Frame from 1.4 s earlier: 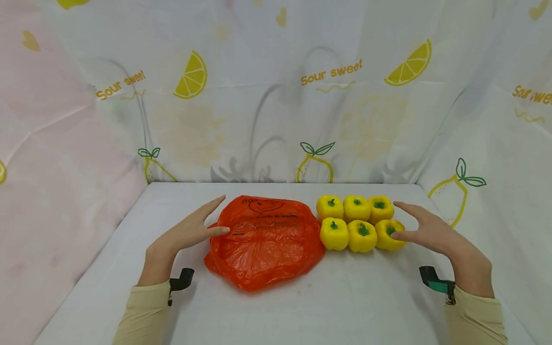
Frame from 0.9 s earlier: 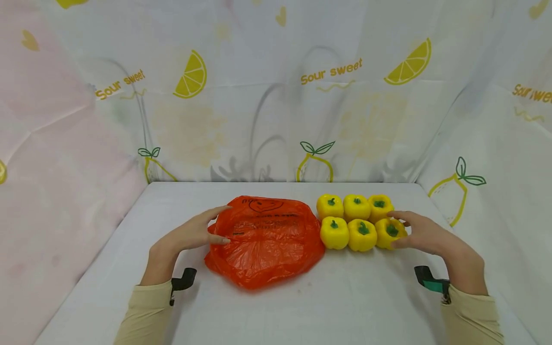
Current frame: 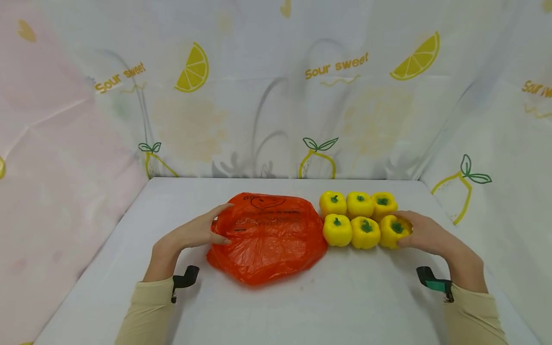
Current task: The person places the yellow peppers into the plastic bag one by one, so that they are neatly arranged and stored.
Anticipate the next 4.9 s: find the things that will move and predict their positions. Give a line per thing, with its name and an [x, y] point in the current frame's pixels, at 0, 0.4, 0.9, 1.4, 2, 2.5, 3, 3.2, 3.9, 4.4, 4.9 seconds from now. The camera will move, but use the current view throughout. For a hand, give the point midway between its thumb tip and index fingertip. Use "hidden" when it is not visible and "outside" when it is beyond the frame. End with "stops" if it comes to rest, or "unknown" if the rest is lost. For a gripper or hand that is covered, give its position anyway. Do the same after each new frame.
yellow bell pepper: [395, 231] [399, 221] [382, 208] [342, 208] [301, 216] [272, 221] [253, 221] [249, 219] stops
right hand: [390, 230] [394, 219] [377, 206] [336, 205] [296, 215] [266, 221] [248, 220] [243, 219] [245, 217] [260, 214] [279, 211]

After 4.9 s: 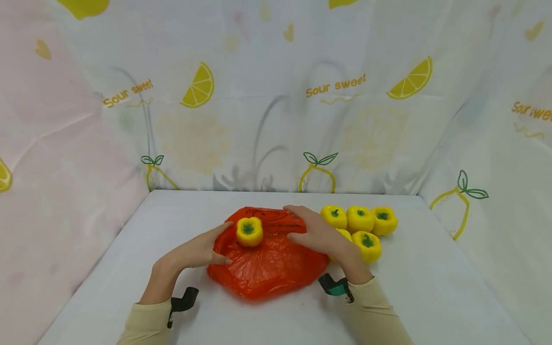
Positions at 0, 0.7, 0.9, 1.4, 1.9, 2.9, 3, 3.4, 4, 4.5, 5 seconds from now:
yellow bell pepper: [344, 236] [344, 236] [344, 236] [340, 244] [338, 244] [324, 235] [320, 234] [304, 231] [283, 230] [277, 229] [277, 229]
right hand: [281, 223] [318, 230] [325, 235] [330, 241] [327, 243] [314, 232] [310, 232] [298, 228] [276, 230] [269, 230] [270, 227]

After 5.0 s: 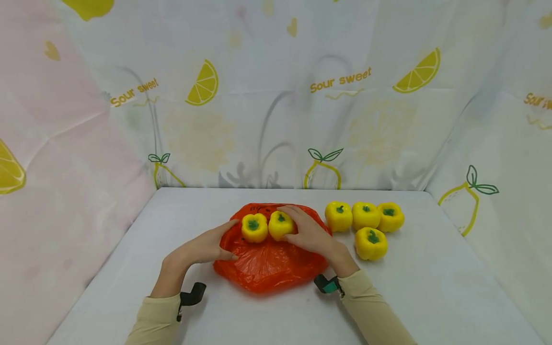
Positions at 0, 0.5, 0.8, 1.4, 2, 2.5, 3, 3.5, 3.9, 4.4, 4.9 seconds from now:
yellow bell pepper: [338, 216] [338, 216] [338, 216] [338, 216] [338, 217] [337, 217] [340, 209] [323, 215] [311, 223] [306, 225] [306, 225]
right hand: [275, 224] [285, 220] [301, 210] [325, 205] [331, 214] [331, 215] [332, 208] [316, 213] [303, 222] [300, 223] [298, 224]

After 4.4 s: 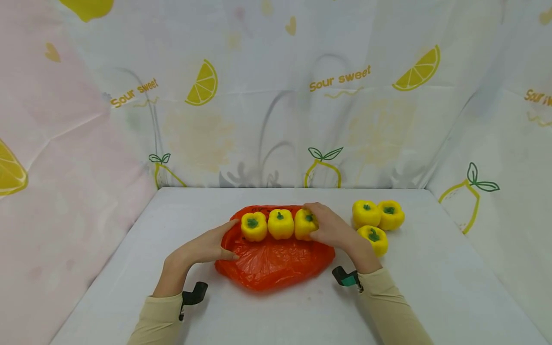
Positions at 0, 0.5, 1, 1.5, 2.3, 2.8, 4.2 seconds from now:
yellow bell pepper: [373, 241] [373, 241] [373, 241] [373, 241] [373, 241] [369, 242] [341, 239]
right hand: [301, 222] [298, 222] [298, 222] [307, 220] [342, 228] [357, 237] [336, 236]

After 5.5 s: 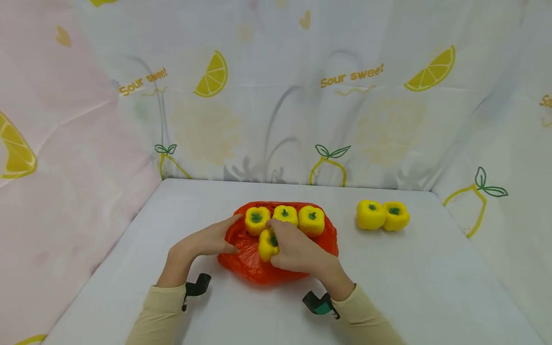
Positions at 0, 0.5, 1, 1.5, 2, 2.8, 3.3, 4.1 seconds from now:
yellow bell pepper: [271, 245] [256, 248] stops
right hand: [264, 245] [249, 250] [244, 248] [260, 237] [294, 215] [349, 204] [356, 210] [360, 213]

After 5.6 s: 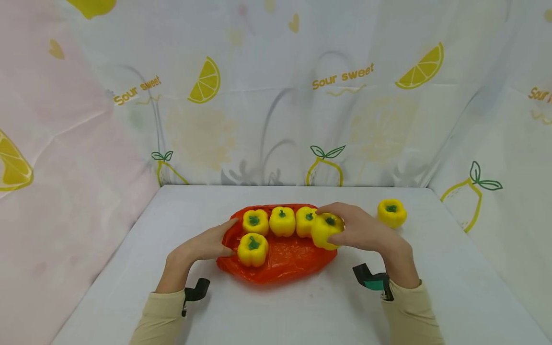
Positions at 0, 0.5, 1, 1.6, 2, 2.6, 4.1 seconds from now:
yellow bell pepper: [327, 231] [293, 242] [283, 247] stops
yellow bell pepper: [392, 214] [392, 214] [392, 214] [392, 214] [392, 214] [392, 214] [382, 220]
right hand: [318, 228] [284, 240] [275, 246] [276, 245] [290, 232] [323, 217] [373, 218]

